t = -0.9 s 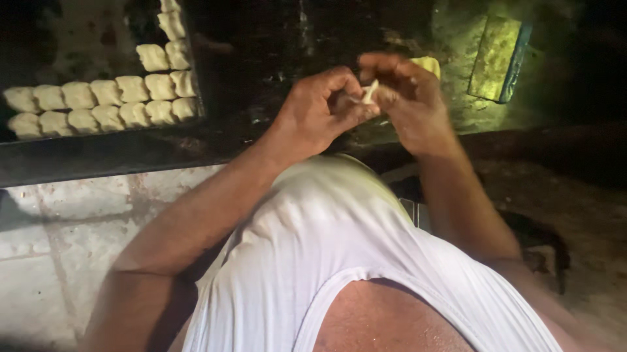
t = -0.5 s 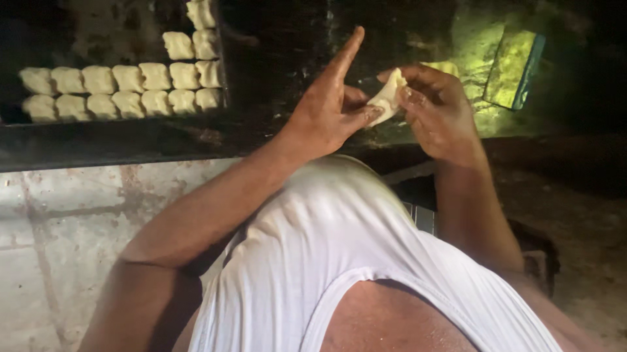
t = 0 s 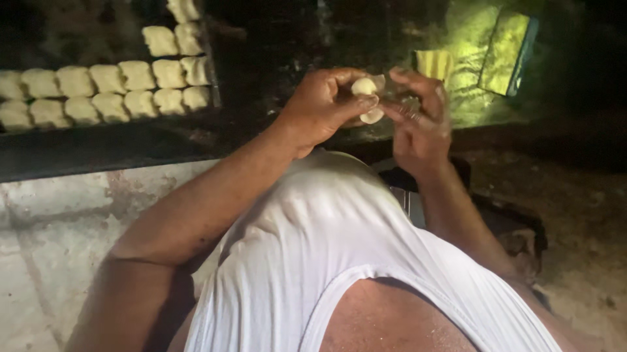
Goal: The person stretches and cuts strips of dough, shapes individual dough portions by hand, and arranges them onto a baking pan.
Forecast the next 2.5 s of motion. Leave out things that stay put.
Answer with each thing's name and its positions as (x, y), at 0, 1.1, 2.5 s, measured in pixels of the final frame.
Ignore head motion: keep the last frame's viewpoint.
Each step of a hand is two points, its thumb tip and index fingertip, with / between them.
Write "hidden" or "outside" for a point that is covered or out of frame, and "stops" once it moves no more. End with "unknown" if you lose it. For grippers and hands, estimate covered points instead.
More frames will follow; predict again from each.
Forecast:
pale dough portion: (367, 99) (389, 59) (159, 57)
pale dough portion: hidden (415, 57) (379, 83)
left hand: (369, 101)/(374, 82) (389, 61)/(389, 44) (168, 66)/(153, 38)
right hand: (401, 105)/(379, 97) (413, 83)/(412, 73) (379, 98)/(378, 73)

